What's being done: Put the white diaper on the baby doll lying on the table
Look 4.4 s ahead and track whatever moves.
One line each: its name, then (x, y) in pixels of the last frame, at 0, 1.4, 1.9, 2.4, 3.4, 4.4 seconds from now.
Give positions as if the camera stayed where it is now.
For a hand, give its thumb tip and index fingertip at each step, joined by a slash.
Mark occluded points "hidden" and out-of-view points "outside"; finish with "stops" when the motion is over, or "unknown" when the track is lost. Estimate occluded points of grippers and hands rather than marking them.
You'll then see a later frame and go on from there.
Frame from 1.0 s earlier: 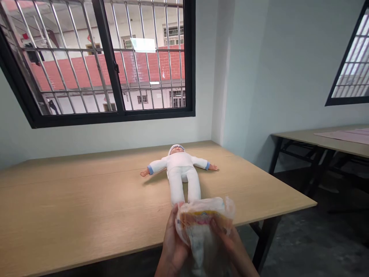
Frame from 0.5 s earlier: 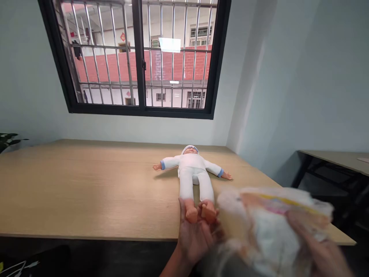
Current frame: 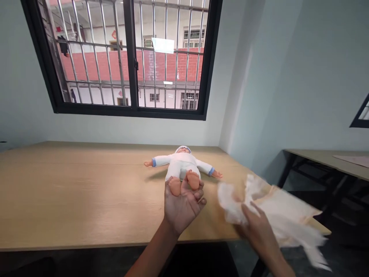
white diaper: (271, 212) (188, 198) (189, 194) (191, 190) hidden (190, 193)
baby doll in white outfit: (183, 165) (188, 164) (191, 170) (189, 171) stops
left hand: (178, 176)/(192, 175) (188, 150)/(201, 151) (190, 195)/(207, 200) (187, 205)/(203, 208) (186, 213)/(201, 221) (187, 213)/(202, 219)
right hand: (238, 216)/(235, 208) (190, 217)/(182, 209) unknown

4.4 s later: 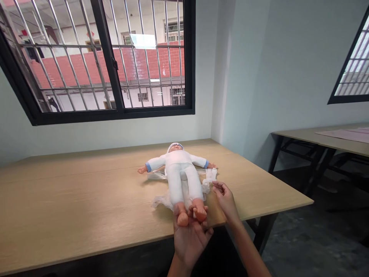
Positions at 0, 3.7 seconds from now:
white diaper: (185, 187) (182, 196)
left hand: (182, 206)/(195, 210) (162, 197)/(175, 181)
right hand: (213, 186)/(213, 184) (203, 196)/(197, 172)

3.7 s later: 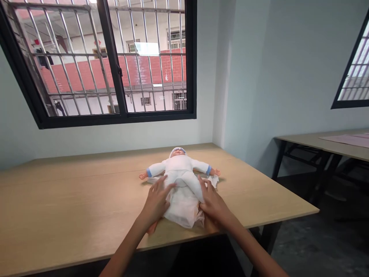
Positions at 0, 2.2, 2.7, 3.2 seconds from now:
white diaper: (182, 202) (179, 179) (182, 170) (180, 177)
left hand: (163, 203)/(175, 186) (174, 174)/(173, 179) (174, 163)/(175, 169) (173, 170)/(165, 179)
right hand: (203, 203)/(197, 177) (186, 178)/(182, 179) (189, 160)/(188, 163) (186, 165)/(187, 171)

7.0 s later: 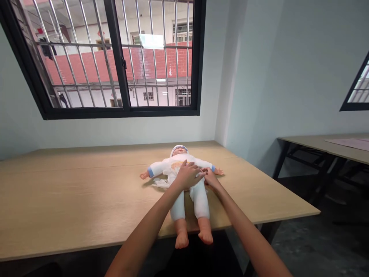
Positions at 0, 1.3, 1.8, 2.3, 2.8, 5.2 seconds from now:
left hand: (205, 173)/(204, 174) (207, 179)/(203, 176) (207, 182)/(208, 175) (208, 177)/(205, 175) (205, 173)/(207, 173) unknown

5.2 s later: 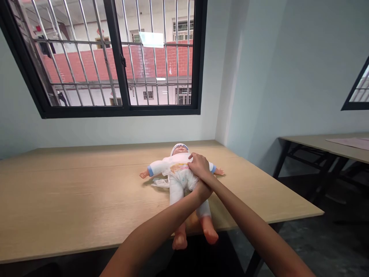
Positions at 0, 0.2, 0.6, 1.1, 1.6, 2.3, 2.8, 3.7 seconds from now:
right hand: (191, 163)/(189, 159) (187, 156)/(189, 159) (194, 153)/(195, 156) (207, 156)/(206, 159) (208, 169)/(207, 172) (205, 173)/(204, 172) (206, 171)/(206, 174) (207, 169)/(206, 173)

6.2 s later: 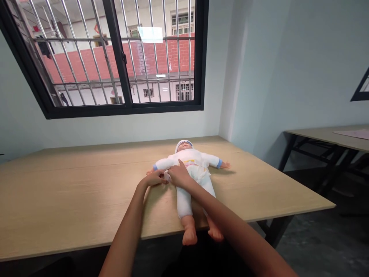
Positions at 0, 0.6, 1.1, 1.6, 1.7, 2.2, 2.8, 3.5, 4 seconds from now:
left hand: (168, 183)/(164, 182) (168, 178)/(162, 181) (165, 167)/(164, 168) (172, 165)/(170, 166) (175, 166)/(175, 162) (183, 169)/(177, 173) (182, 169)/(175, 172) (182, 169)/(178, 167) (182, 169)/(184, 164)
right hand: (168, 178)/(168, 182) (171, 173)/(172, 170) (169, 177)/(171, 172) (175, 164)/(173, 164) (177, 162)/(175, 163) (179, 160)/(178, 163) (186, 159)/(186, 163) (188, 163)/(190, 165) (191, 165)/(189, 160)

